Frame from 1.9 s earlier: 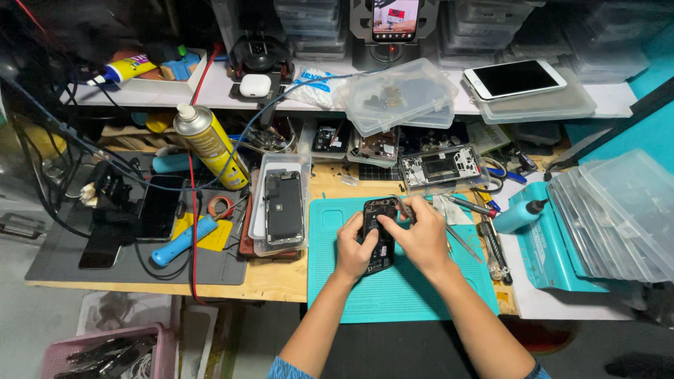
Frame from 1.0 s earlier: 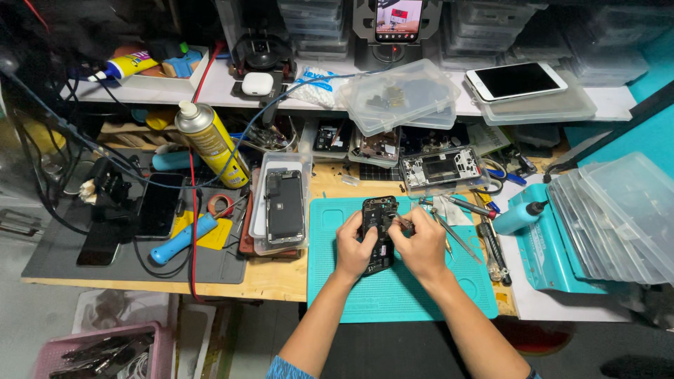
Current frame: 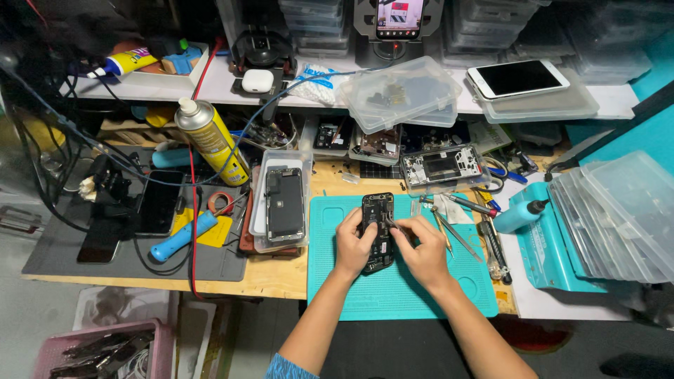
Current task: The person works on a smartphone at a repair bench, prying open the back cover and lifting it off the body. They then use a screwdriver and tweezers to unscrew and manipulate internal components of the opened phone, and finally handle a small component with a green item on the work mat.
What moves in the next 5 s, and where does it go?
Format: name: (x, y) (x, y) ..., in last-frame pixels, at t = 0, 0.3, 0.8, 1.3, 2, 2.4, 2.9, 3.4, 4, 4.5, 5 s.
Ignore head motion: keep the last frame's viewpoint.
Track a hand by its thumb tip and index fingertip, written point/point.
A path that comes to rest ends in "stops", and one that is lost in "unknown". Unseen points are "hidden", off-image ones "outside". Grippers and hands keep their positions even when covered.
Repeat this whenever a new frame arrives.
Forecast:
metal tweezers: (400, 228) (396, 228) (396, 228) (394, 228) (389, 225) (387, 227) (388, 226) (390, 224) (396, 223) (403, 216) (426, 209)
left hand: (375, 224)/(378, 216) (375, 223)/(378, 215) (375, 224)/(378, 216) (374, 225)/(376, 219) (376, 223)/(376, 214) (375, 223)/(376, 211) (376, 223)/(376, 208) (377, 222)/(376, 208) (377, 222)/(377, 207) (377, 223)/(377, 207) (373, 219)/(364, 195)
right hand: (394, 231)/(396, 224) (392, 233)/(395, 227) (390, 231)/(390, 228) (387, 231)/(386, 232) (386, 231)/(389, 231) (382, 230)/(389, 230) (385, 231)/(390, 231) (387, 228)/(391, 231) (394, 224)/(399, 223) (388, 216)/(397, 211) (411, 205)/(412, 208)

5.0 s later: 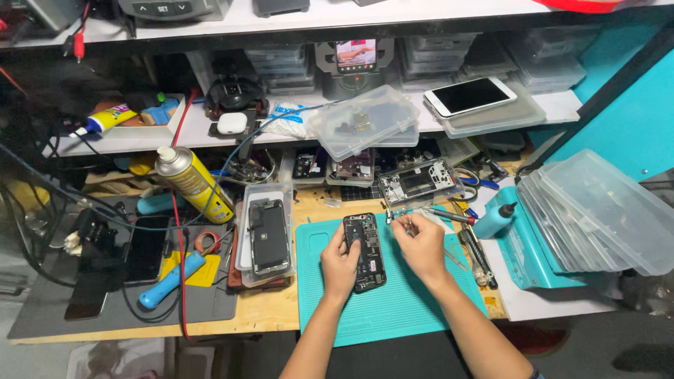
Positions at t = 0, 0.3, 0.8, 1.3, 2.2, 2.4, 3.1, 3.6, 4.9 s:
opened black smartphone body: (364, 253) (377, 256) (379, 255) (371, 261) stops
metal tweezers: (409, 224) (425, 214) (415, 217) (400, 216) (390, 223) (390, 224) (325, 220) (306, 225) hidden
small black camera module: (391, 218) (402, 211) (392, 215) (377, 220) (364, 227) (363, 228) (303, 234) (283, 238) (276, 240)
clear plastic parts box with hinged lid: (362, 122) (362, 122) (362, 122) (362, 122) (362, 122) (362, 122) (362, 122) (362, 122) (391, 209)
left hand: (359, 240)/(348, 217) (370, 244)/(362, 220) (366, 246)/(361, 232) (363, 236)/(367, 224) (364, 239)/(361, 231) (363, 239)/(361, 232) (341, 220)/(345, 218) (344, 223)/(332, 207) (347, 229)/(353, 213)
right hand: (394, 222)/(396, 224) (408, 214)/(406, 216) (399, 218)/(397, 220) (388, 220)/(382, 222) (376, 229)/(370, 229) (373, 230)/(370, 230) (310, 227)/(318, 231) (296, 230)/(297, 223) (385, 250)/(367, 234)

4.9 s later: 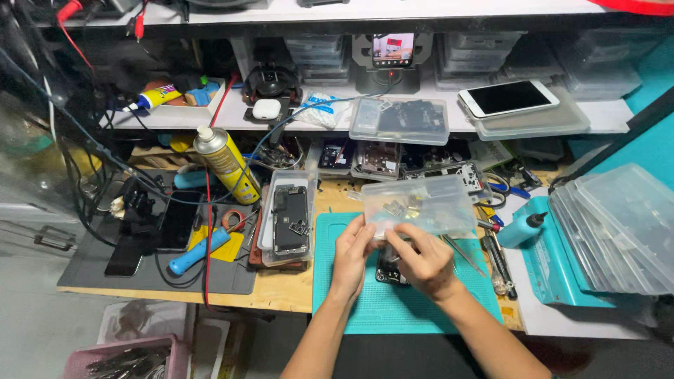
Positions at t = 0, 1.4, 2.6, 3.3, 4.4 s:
metal tweezers: hidden (370, 245) (365, 236) (392, 233) (391, 202)
clear plastic parts box with hinged lid: (419, 207) (363, 209) (363, 210) (362, 208) (357, 214)
small black and silver camera module: (395, 207) (349, 208) (342, 204) (343, 205) (346, 211)
left hand: (371, 225)/(379, 209) (332, 214)/(334, 204) (323, 211)/(335, 201) (319, 209)/(341, 207) (360, 239)/(355, 228)
right hand: (407, 250)/(391, 231) (368, 247)/(364, 223) (359, 237)/(358, 211) (394, 222)/(391, 215) (390, 196)/(391, 192)

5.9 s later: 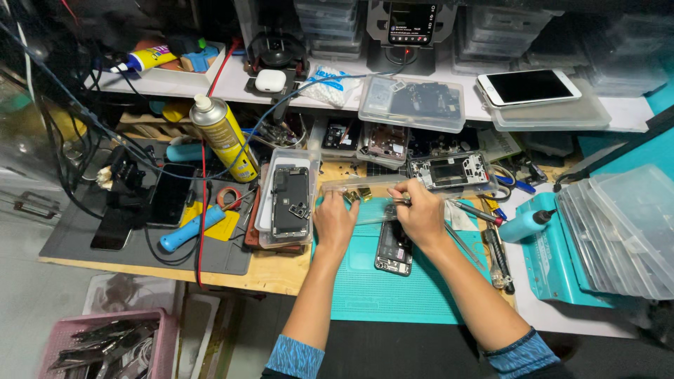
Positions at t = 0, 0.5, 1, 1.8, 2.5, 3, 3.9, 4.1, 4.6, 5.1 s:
metal tweezers: (401, 200) (402, 214) (414, 201) (414, 195) (413, 188) (417, 195) (408, 222) stops
small black and silver camera module: (351, 196) (366, 222) (372, 213) (347, 209) (341, 207) (354, 206) (381, 216) (380, 213) stops
piece of yellow-green tape: hidden (366, 220) (371, 210) (351, 207) (346, 207) (355, 205) (382, 215) stops
left hand: (360, 199)/(343, 189) (369, 231)/(356, 220) (375, 223)/(354, 205) (333, 212)/(358, 197) (332, 213)/(350, 198) (352, 217)/(356, 194) (371, 221)/(378, 208) (368, 219)/(375, 203) (381, 224)/(378, 209) (369, 222)/(369, 203)
right hand: (394, 191)/(401, 190) (391, 210)/(405, 208) (393, 206)/(417, 195) (389, 197)/(403, 205) (392, 185)/(405, 201) (400, 195)/(406, 192) (399, 219)/(395, 210) (399, 216)/(397, 208) (392, 218)/(392, 213) (388, 224)/(386, 225)

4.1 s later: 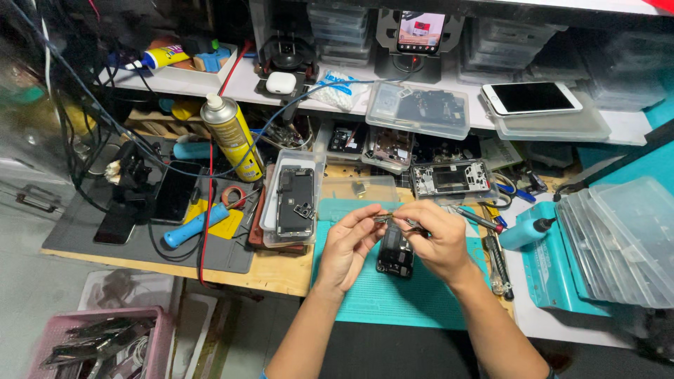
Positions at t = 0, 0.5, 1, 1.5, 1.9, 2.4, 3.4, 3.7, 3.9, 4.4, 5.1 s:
metal tweezers: (411, 225) (409, 226) (407, 223) (407, 223) (417, 222) (435, 214) (338, 252) (360, 238) (391, 224) (419, 221) (423, 224)
small black and silver camera module: (382, 218) (379, 219) (377, 217) (370, 223) (374, 228) (360, 221) (280, 217) (298, 214) (316, 216) (365, 220) (373, 218)
piece of yellow-green tape: (383, 217) (382, 218) (381, 219) (380, 225) (387, 227) (400, 221) (323, 257) (336, 244) (361, 226) hidden hidden
left hand: (370, 224)/(377, 208) (383, 229)/(380, 213) (371, 226)/(371, 207) (378, 238)/(377, 215) (379, 243)/(380, 222) (366, 233)/(361, 212) (286, 222)/(276, 208) (302, 222)/(293, 207) (323, 223)/(312, 207) (367, 225)/(366, 212) (377, 226)/(375, 210)
right hand: (401, 221)/(400, 213) (393, 223)/(394, 218) (390, 229)/(387, 230) (391, 230)/(391, 232) (401, 231)/(401, 234) (414, 222)/(413, 221) (332, 258)/(336, 246) (349, 247)/(342, 242) (366, 242)/(367, 224) (394, 226)/(397, 221) (400, 222)/(396, 217)

